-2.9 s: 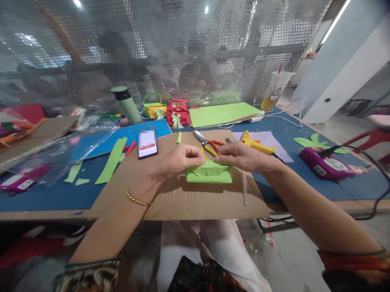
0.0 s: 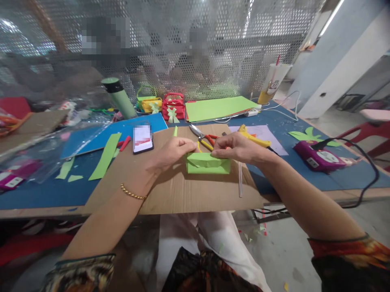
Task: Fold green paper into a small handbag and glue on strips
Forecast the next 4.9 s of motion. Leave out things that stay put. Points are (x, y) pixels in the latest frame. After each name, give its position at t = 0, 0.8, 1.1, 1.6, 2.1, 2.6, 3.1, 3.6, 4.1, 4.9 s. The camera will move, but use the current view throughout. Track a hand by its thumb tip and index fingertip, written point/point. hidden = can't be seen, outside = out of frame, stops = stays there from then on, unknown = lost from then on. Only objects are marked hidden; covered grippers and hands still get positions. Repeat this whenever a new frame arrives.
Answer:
left hand: (201, 148)/(195, 158) (204, 152)/(192, 158) (205, 157)/(196, 161) (211, 157)/(200, 162) (210, 157)/(200, 164) (202, 152)/(193, 159) (204, 155)/(195, 160) (207, 157)/(197, 162) (199, 149)/(189, 155) (170, 159)/(174, 163)
right hand: (210, 155)/(226, 154) (209, 155)/(226, 156) (209, 157)/(225, 158) (210, 157)/(226, 158) (208, 158)/(224, 159) (209, 145)/(224, 153) (207, 143)/(219, 155) (206, 150)/(222, 155) (207, 146)/(221, 151) (221, 135)/(222, 138)

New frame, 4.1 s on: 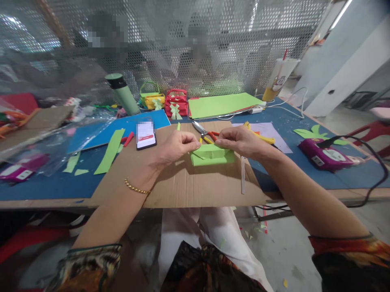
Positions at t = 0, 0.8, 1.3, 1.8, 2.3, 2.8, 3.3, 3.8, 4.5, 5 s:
folded green paper handbag: (212, 156) (205, 164) (205, 164) (200, 160) (168, 147) (171, 145) stops
long green paper strip: (110, 151) (110, 151) (110, 151) (110, 145) (96, 150) (96, 138) (102, 130) (182, 150) (188, 153) (189, 181)
yellow hot glue gun: (258, 135) (258, 135) (258, 135) (258, 135) (258, 135) (258, 135) (256, 137) (270, 133) stops
left hand: (202, 145)/(192, 151) (172, 155)/(176, 159) (130, 144)/(122, 144) (121, 149)/(116, 146) (107, 147)/(107, 146) (103, 140)/(103, 140) (107, 130)/(104, 123) (166, 141)/(178, 133) (193, 145)/(189, 155) (171, 178)/(180, 167)
right hand: (209, 142)/(223, 148) (224, 132)/(224, 135) (224, 127)/(230, 134) (207, 164)/(203, 143) (182, 139)/(183, 131) (207, 134)/(211, 132) (259, 140)/(263, 141) (242, 154)/(240, 153) (210, 153)/(205, 131) (215, 177)/(213, 178)

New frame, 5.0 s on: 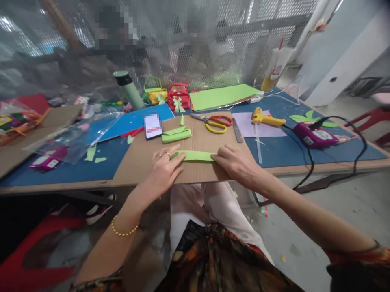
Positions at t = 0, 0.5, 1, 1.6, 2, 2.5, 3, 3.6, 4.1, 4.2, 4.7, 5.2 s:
long green paper strip: (196, 156) (212, 160) (210, 160) (212, 159) (207, 159) (207, 159) (207, 159) (203, 158) stops
left hand: (179, 162)/(186, 153) (201, 168)/(202, 162) (198, 167)/(198, 168) (201, 162)/(202, 166) (190, 159)/(191, 164) (191, 159)/(190, 163) (189, 156)/(189, 161) (195, 170)/(193, 163) (204, 179)/(193, 161) (204, 179)/(193, 160) (216, 189)/(209, 158) (206, 184)/(208, 159)
right hand: (217, 159)/(216, 162) (226, 162)/(222, 166) (227, 162)/(224, 166) (223, 160)/(226, 166) (224, 157)/(225, 163) (224, 157)/(225, 161) (227, 157)/(229, 161) (228, 158)/(230, 163) (228, 159)/(230, 163) (228, 159)/(230, 163) (233, 158)/(232, 163) (211, 179)/(213, 159)

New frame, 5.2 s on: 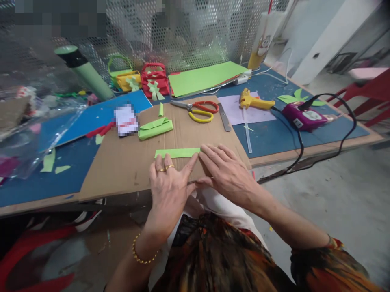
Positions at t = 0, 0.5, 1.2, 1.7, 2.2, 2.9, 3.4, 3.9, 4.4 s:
left hand: (195, 180)/(194, 154) (195, 181)/(194, 153) (170, 160)/(172, 162) (166, 154)/(170, 159) (171, 149)/(173, 154) (170, 148)/(169, 151) (161, 146)/(162, 150) (162, 157)/(167, 157) (200, 173)/(172, 153)
right hand: (199, 177)/(199, 154) (215, 173)/(223, 151) (210, 159)/(214, 165) (215, 150)/(213, 157) (210, 145)/(211, 152) (209, 143)/(210, 148) (209, 144)/(212, 149) stops

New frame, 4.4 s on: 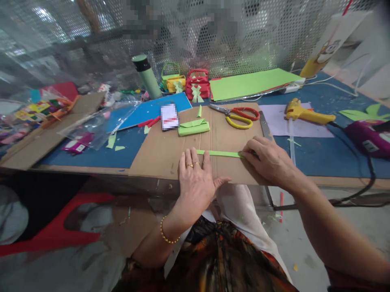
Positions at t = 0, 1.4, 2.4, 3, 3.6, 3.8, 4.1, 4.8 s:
left hand: (229, 176)/(203, 151) (233, 174)/(226, 150) (234, 174)/(230, 151) (220, 171)/(208, 151) (209, 167)/(196, 149) (205, 165)/(184, 146) (258, 194)/(238, 156) (228, 178)/(215, 149)
right hand: (243, 151)/(246, 157) (256, 150)/(253, 155) (252, 186)/(262, 164) (226, 180)/(233, 155) (227, 179)/(233, 155) (229, 177)/(233, 155) (234, 177)/(231, 156) (251, 183)/(253, 160)

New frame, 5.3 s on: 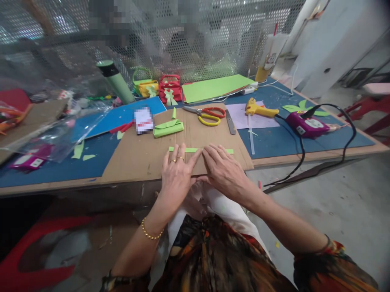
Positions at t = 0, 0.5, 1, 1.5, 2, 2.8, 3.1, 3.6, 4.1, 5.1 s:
long green paper strip: (200, 150) (201, 149) (201, 141) (186, 109) (185, 104) (193, 111) (197, 111) (200, 114) (225, 90) (202, 113)
left hand: (197, 174)/(198, 150) (200, 176)/(197, 148) (202, 143)/(198, 140) (184, 107)/(183, 114) (187, 104)/(187, 109) (199, 109)/(198, 114) (206, 108)/(203, 116) (202, 116)/(198, 121) (180, 112)/(179, 116) (209, 110)/(213, 117)
right hand: (196, 173)/(201, 151) (217, 153)/(218, 151) (211, 139)/(210, 142) (209, 127)/(208, 135) (192, 135)/(207, 143) (260, 204)/(244, 190) (198, 101)/(214, 119) (199, 94)/(213, 110) (231, 63)/(237, 89) (232, 69)/(231, 86)

